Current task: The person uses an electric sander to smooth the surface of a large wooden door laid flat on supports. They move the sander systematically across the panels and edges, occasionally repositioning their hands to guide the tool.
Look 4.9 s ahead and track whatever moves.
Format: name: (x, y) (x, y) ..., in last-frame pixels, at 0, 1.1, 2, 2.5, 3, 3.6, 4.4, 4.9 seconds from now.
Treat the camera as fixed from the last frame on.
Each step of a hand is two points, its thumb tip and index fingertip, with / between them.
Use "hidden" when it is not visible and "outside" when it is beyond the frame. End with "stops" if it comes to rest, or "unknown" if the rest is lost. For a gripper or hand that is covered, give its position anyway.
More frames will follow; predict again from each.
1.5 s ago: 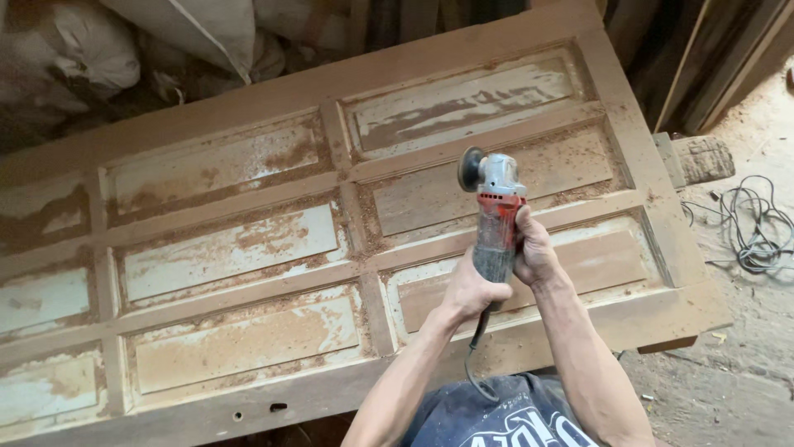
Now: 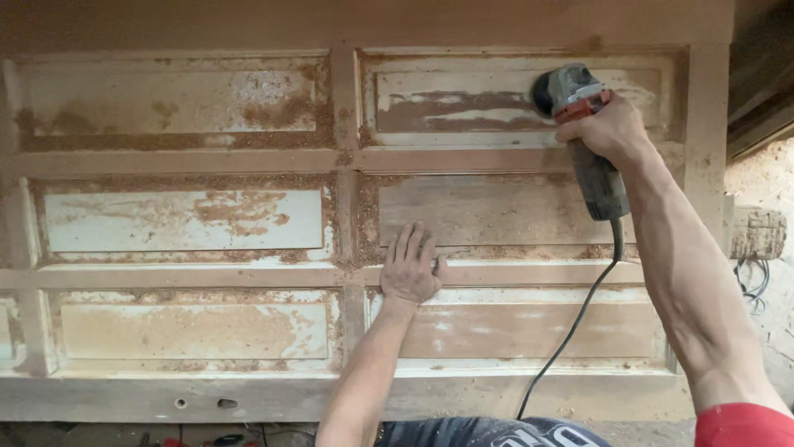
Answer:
grey and red corded electric sander: (587, 139) (521, 138) (558, 146) (658, 138) (668, 119) (716, 105) (651, 93) (724, 65)
left hand: (440, 257)/(431, 235) (439, 263)/(434, 239) (440, 257)/(436, 235) (449, 247)/(446, 223) (547, 223)/(540, 169) (544, 214)/(540, 160) (547, 207)/(538, 156) (545, 207)/(537, 153)
right hand: (563, 136)/(577, 120) (497, 138)/(520, 124) (530, 148)/(557, 120) (630, 133)/(651, 107) (640, 118)/(675, 74) (685, 96)/(720, 65) (629, 98)/(659, 53) (694, 60)/(713, 35)

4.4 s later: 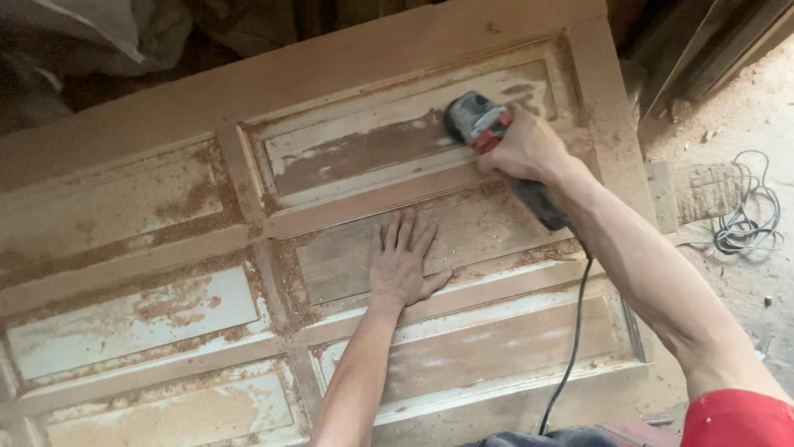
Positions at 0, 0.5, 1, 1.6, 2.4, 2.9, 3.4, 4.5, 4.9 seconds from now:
grey and red corded electric sander: (507, 158) (566, 122) (589, 122) (599, 132) (538, 124) (586, 110) (457, 136) (591, 124) (587, 153)
right hand: (485, 167)/(508, 120) (536, 124)/(552, 95) (553, 124)/(576, 90) (571, 129)/(594, 100) (506, 125)/(534, 87) (554, 107)/(573, 76) (430, 134)/(464, 98) (557, 123)/(578, 91) (557, 154)/(572, 128)

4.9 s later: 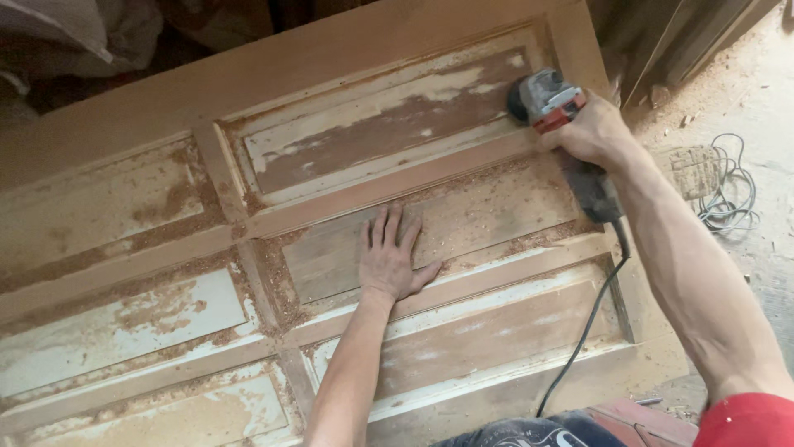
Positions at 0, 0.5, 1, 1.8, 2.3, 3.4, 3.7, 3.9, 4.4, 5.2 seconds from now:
grey and red corded electric sander: (571, 143) (532, 150) (484, 127) (522, 119) (403, 144) (556, 103) (488, 133) (447, 151) (401, 158) (479, 136)
left hand: (439, 262)/(417, 218) (440, 265)/(419, 221) (441, 268)/(422, 219) (441, 269)/(423, 219) (443, 268)/(425, 218) (442, 263)/(421, 218) (446, 269)/(429, 223) (452, 275)/(438, 224) (452, 277)/(433, 227) (451, 268)/(427, 225)
right hand: (540, 145)/(554, 119) (506, 160)/(534, 118) (452, 126)/(470, 96) (488, 118)/(505, 91) (375, 146)/(403, 106) (523, 100)/(542, 76) (459, 134)/(479, 113) (420, 151)/(445, 125) (374, 161)/(400, 128) (452, 140)/(466, 115)

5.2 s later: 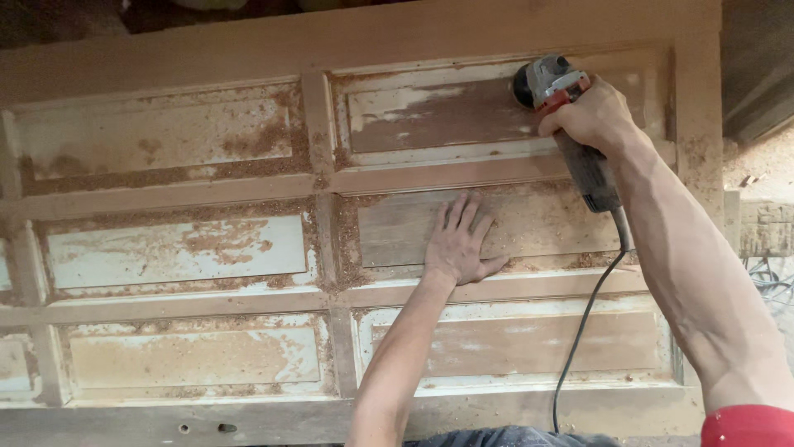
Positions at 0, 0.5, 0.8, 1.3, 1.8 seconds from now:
grey and red corded electric sander: (574, 132) (635, 117) (657, 127) (505, 172) (577, 150)
left hand: (505, 261)/(488, 212) (505, 256)/(489, 202) (504, 255)/(489, 206) (491, 258)/(475, 205) (393, 244)/(373, 204)
right hand: (546, 130)/(565, 105) (604, 110)/(623, 85) (627, 119)/(640, 103) (486, 173)/(521, 131) (546, 138)/(566, 115)

